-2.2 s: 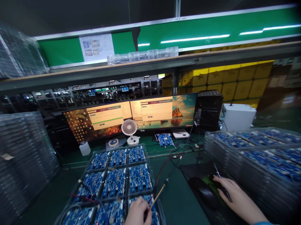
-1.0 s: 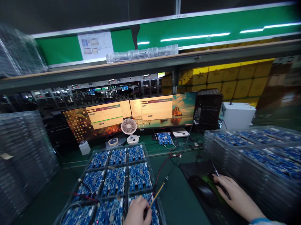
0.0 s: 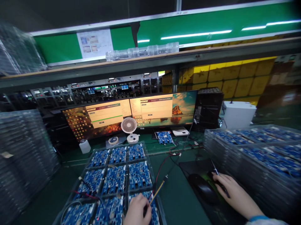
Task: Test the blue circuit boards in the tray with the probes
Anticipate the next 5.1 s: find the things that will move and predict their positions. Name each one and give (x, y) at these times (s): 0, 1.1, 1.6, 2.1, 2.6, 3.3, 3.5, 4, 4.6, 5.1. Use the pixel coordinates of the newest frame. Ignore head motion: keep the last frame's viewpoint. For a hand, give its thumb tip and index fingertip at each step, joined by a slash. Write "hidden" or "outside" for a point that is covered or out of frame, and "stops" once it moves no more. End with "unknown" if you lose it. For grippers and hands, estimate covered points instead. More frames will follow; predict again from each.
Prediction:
black marker pen: (221, 179) (222, 179) (222, 181) (199, 182) (197, 182) (199, 180) (203, 180) (211, 179) stops
yellow test probe cable: (158, 193) (157, 193) (158, 192) (158, 192) (162, 195) (161, 188) stops
black computer mouse: (219, 180) (220, 180) (231, 195) stops
left hand: (147, 206)/(149, 211) (148, 207)/(150, 211) (148, 208)/(150, 211) (148, 209)/(151, 211) (151, 212)/(155, 211) (145, 207)/(149, 207) (120, 194)/(122, 197) (98, 215)/(100, 219) (108, 220)/(110, 221) (106, 218)/(107, 224)
right hand: (215, 184)/(211, 179) (219, 187)/(212, 177) (218, 189)/(212, 181) (197, 193)/(192, 183) (197, 192)/(192, 184) (196, 193)/(192, 183) (199, 190)/(195, 180) (203, 187)/(201, 177) stops

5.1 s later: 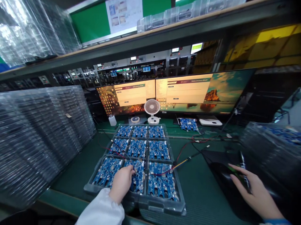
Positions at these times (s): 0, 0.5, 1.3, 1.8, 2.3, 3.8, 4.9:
black marker pen: (245, 172) (246, 173) (244, 174) (241, 173) (241, 174) (240, 173) (237, 172)
yellow test probe cable: (181, 164) (181, 164) (181, 164) (181, 164) (180, 161) (170, 161) (173, 165)
red and black power cable: (173, 166) (173, 166) (175, 169) (183, 161) (187, 156) stops
left hand: (132, 170)/(133, 175) (132, 171)/(133, 176) (151, 176)/(155, 176) (154, 171)/(162, 172) (172, 169)/(173, 169) (160, 172)/(163, 175) (163, 176)/(166, 179)
right hand: (232, 176)/(231, 166) (232, 175)/(231, 166) (233, 176)/(230, 168) (232, 178)/(227, 170) stops

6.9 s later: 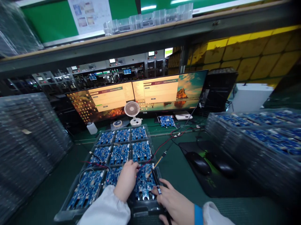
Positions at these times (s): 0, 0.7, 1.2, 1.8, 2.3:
black marker pen: (160, 193) (159, 193) (159, 192) (160, 192) (157, 185)
red and black power cable: (151, 158) (146, 153) stops
left hand: (136, 168)/(140, 170) (130, 165)/(135, 164) (129, 166)/(136, 164) (129, 166)/(135, 163) (129, 166)/(135, 161)

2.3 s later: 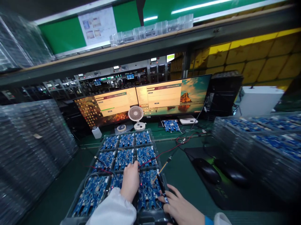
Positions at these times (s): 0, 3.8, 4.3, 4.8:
black marker pen: (163, 194) (187, 175) (187, 177) (185, 178)
right hand: outside/(163, 216) (183, 176)/(179, 175) (183, 179)/(177, 178) (182, 180)/(177, 182)

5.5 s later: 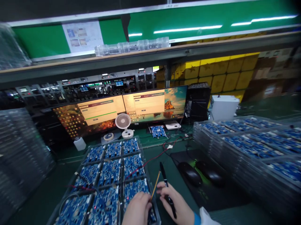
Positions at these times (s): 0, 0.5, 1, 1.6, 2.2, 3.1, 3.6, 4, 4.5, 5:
black marker pen: (168, 190) (168, 191) (170, 185) (170, 185) (156, 185) stops
yellow test probe cable: (156, 185) (161, 187) (162, 188) (162, 188) (151, 181) (146, 179) (148, 181) stops
red and black power cable: (142, 166) (142, 166) (141, 165) (142, 163) (148, 168) (146, 173) (146, 173) (146, 173) (138, 172) (139, 168)
left hand: (146, 204)/(153, 204) (152, 205)/(157, 205) (123, 185)/(128, 180) (122, 186)/(128, 178) (140, 194)/(147, 193) (139, 197)/(141, 197) (140, 198)/(142, 199) (137, 199)/(142, 199) (121, 185)/(126, 188) (121, 186)/(126, 185)
right hand: (164, 197)/(161, 198) (160, 197)/(164, 199) (162, 192)/(167, 191) (162, 190)/(167, 191) (146, 190)/(153, 192) (153, 203)/(150, 190) stops

